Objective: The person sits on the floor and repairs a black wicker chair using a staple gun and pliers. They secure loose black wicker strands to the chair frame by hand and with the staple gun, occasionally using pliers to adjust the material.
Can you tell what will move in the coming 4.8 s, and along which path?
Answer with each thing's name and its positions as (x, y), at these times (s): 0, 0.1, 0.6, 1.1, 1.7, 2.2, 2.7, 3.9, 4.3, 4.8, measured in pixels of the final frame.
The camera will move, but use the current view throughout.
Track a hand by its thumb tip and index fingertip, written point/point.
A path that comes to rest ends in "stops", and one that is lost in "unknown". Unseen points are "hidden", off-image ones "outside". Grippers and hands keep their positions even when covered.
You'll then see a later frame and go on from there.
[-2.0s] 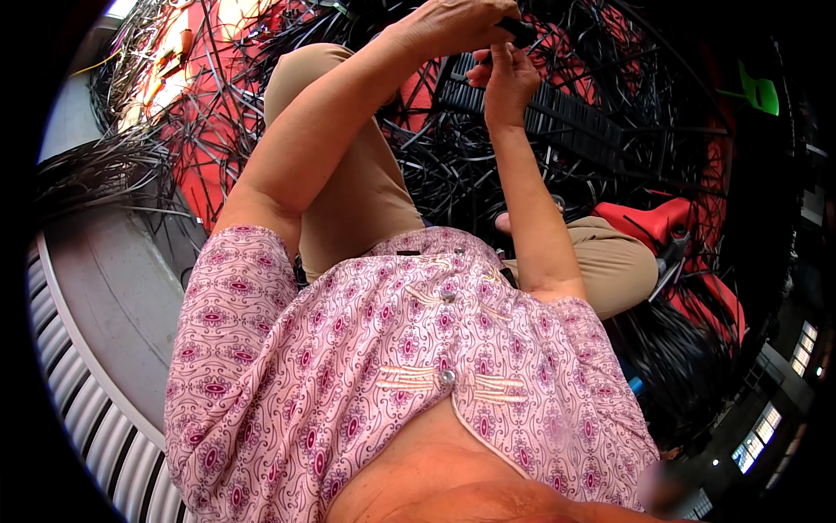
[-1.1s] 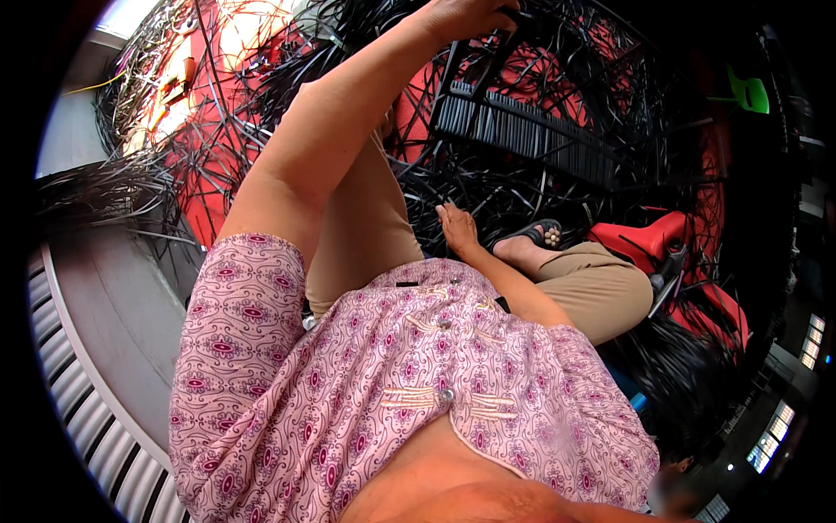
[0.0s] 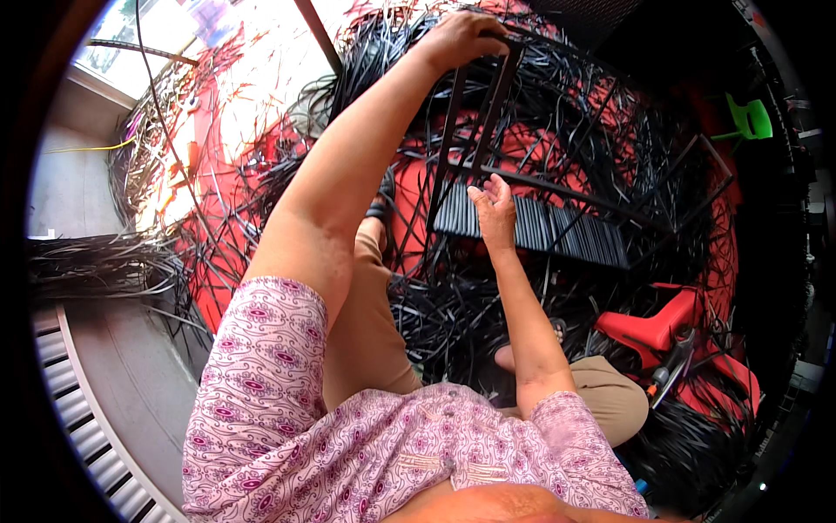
black metal chair frame with woven wicker panel: (562, 170) (566, 165) (565, 167) (559, 166) (545, 163) (537, 143) (527, 151) (533, 146) (526, 166) (528, 168)
black wicker strand: (475, 187) (469, 170) (463, 175) (448, 180) (468, 144) (463, 118) (465, 149) (461, 214) stops
left hand: (504, 51)/(503, 34) (507, 52)/(504, 33) (505, 55)/(501, 14) (507, 53)/(501, 13) (453, 104)/(444, 93) (453, 132)/(451, 137) stops
right hand: (472, 188)/(491, 178) (467, 171)/(483, 169) (463, 175)/(479, 181) (449, 183)/(446, 186) (468, 146)/(468, 151) (466, 115)/(465, 121) (466, 148)/(465, 153) (461, 214)/(458, 220) (462, 214)/(458, 215) (467, 215)/(461, 213)

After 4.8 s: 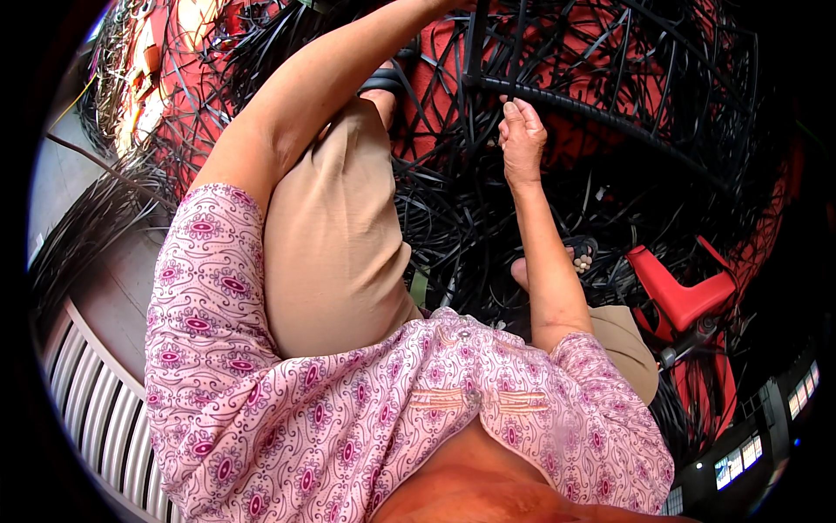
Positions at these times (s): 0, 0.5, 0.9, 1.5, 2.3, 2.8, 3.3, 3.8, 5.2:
black metal chair frame with woven wicker panel: (607, 59) (604, 62) (602, 61) (604, 69) (609, 71) (658, 110) (756, 315) (772, 324) (733, 228)
black wicker strand: (507, 99) (507, 97) (504, 97) (499, 95) (499, 97) (523, 114) (680, 216) (732, 425) (670, 155)
left hand: outside outside outside outside (476, 109)/(490, 69) (541, 98)/(538, 72) (803, 288)/(799, 260) unknown
right hand: (508, 104)/(500, 98) (508, 104)/(512, 100) (504, 102)/(506, 98) (497, 98)/(490, 101) (498, 99)/(495, 102) (525, 116)/(517, 117) (686, 223)/(661, 237) (729, 432)/(705, 416) (674, 159)/(663, 177)

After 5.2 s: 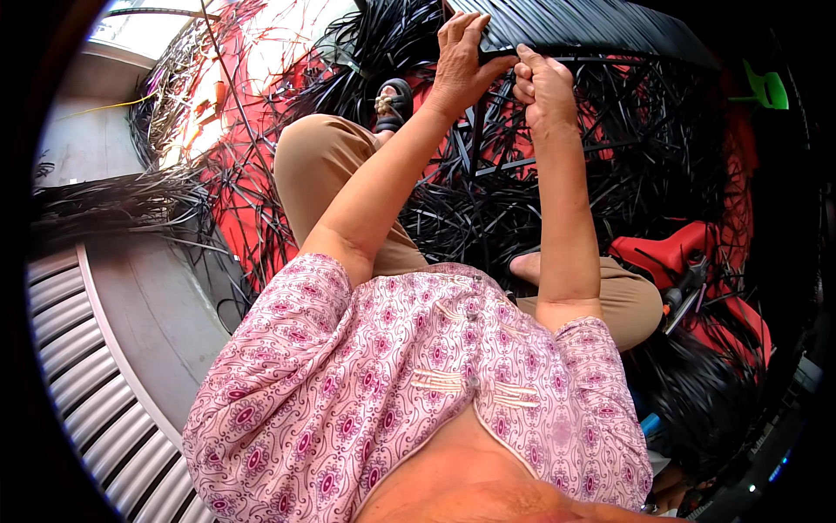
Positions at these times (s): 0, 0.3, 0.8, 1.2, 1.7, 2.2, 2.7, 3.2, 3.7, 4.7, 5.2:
black metal chair frame with woven wicker panel: (575, 65) (571, 67) (566, 54) (567, 42) (568, 42) (569, 47) (570, 47) (571, 50) (566, 65) (526, 72) (540, 129)
black wicker strand: (520, 46) (519, 48) (511, 35) (509, 28) (520, 24) (519, 31) (519, 36) (513, 43) (516, 41) (480, 79) (498, 139)
left hand: (512, 62)/(486, 18) (511, 62)/(488, 15) (491, 42)/(473, 1) (496, 40)/outside (501, 44)/outside (498, 39)/(506, 17) (508, 48)/(505, 22) (505, 51)/(505, 22) (505, 47)/(500, 20) outside (401, 42)/(404, 41)
right hand: (521, 45)/(525, 56) (519, 49)/(522, 56) (513, 35)/(512, 42) (511, 29)/(508, 35) (523, 25)/(530, 40) (521, 33)/(529, 44) (519, 38)/(519, 44) (514, 45)/(513, 49) (518, 45)/(520, 52) (485, 80)/(479, 84) (502, 138)/(499, 142)

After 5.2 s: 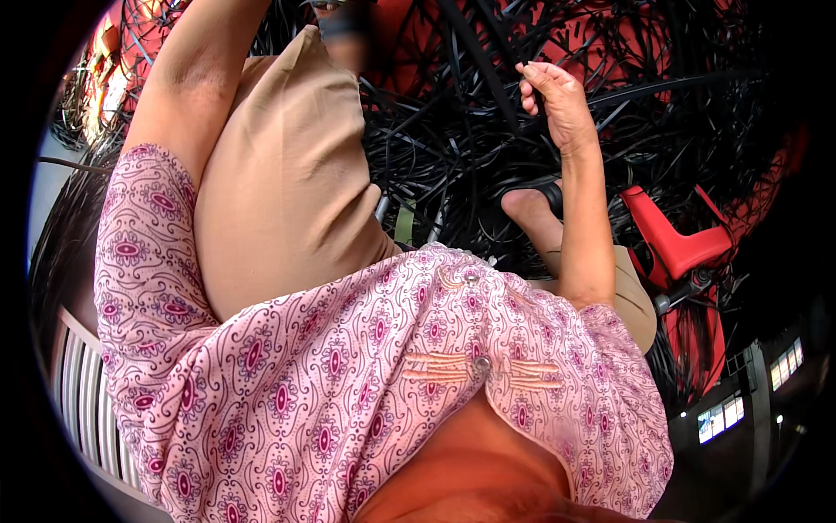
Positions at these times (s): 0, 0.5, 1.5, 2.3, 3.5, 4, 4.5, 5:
black metal chair frame with woven wicker panel: (588, 39) (589, 48) (577, 61) outside (651, 52) (667, 45) (671, 53) (669, 52)
black wicker strand: (520, 65) (527, 102) (522, 109) (542, 69) outside outside outside outside
left hand: outside outside (519, 70)/(518, 67) (522, 82)/(524, 68) outside outside outside outside
right hand: (529, 69)/(520, 69) (530, 103)/(528, 112) (525, 111)/(520, 112) (646, 97)/(625, 89) unknown

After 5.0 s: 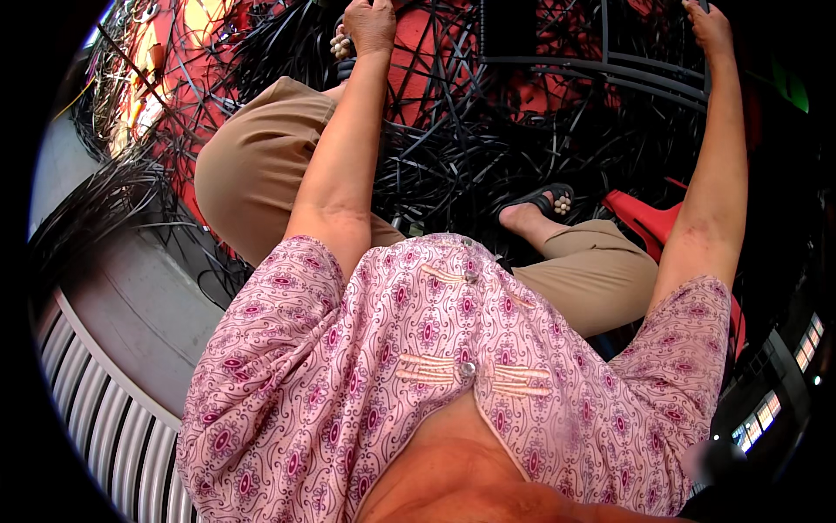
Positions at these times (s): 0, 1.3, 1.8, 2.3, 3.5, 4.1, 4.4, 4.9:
black metal chair frame with woven wicker panel: (590, 46) (507, 42) (469, 49) (465, 23) (508, 40) (513, 62) (515, 70) (509, 104)
black wicker strand: (371, 3) (519, 145) (522, 184) (555, 127) (478, 132) (531, 133) (529, 158) (557, 191)
left hand: outside/(381, 2) (522, 145)/(504, 157) (522, 188)/(514, 188) (556, 141)/(549, 132) (602, 112)/(568, 58) (631, 147)/(602, 102) (618, 158)/(574, 110) (620, 176)/(584, 132)
right hand: (689, 1)/(693, 8) (578, 32)/(600, 21) (604, 55)/(599, 40) (671, 120)/(664, 91) (487, 131)/(470, 133) (542, 137)/(527, 131) (536, 160)/(522, 157) (564, 195)/(552, 191)

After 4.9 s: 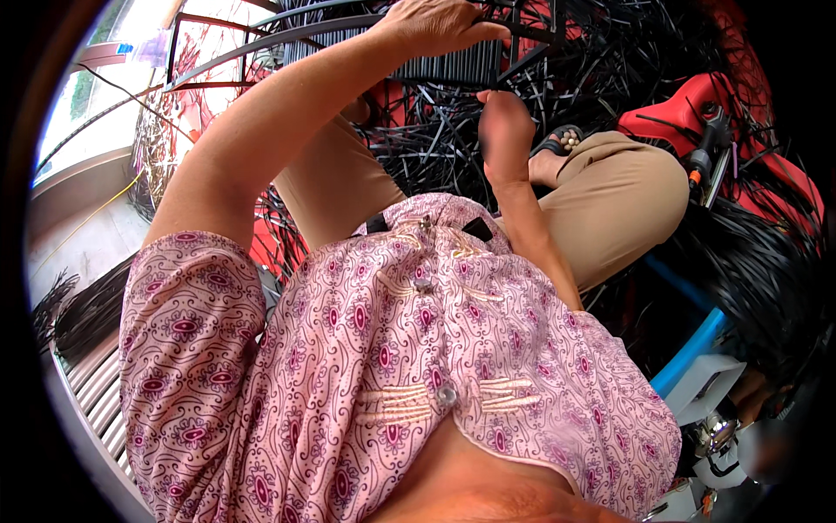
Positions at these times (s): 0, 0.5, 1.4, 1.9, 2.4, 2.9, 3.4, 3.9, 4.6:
black wicker strand: (486, 92) (502, 53) (508, 61) (508, 58) (509, 58) (508, 55) (508, 51) (516, 50) (507, 56)
left hand: (508, 35)/(465, 28) (496, 45)/(486, 30) (504, 66)/(504, 44) (507, 64)/(505, 45) (508, 53)/(507, 45) (508, 48)/(505, 40) (509, 41)/(509, 37) (509, 41)/(507, 38) (503, 50)/(501, 47)
right hand: (494, 91)/(482, 95) (509, 55)/(494, 55) (505, 61)/(491, 60) (508, 61)/(493, 67) (508, 60)/(493, 64) (507, 59)/(493, 58) (510, 55)/(495, 54) (502, 69)/(517, 58) (694, 137)/(710, 145)

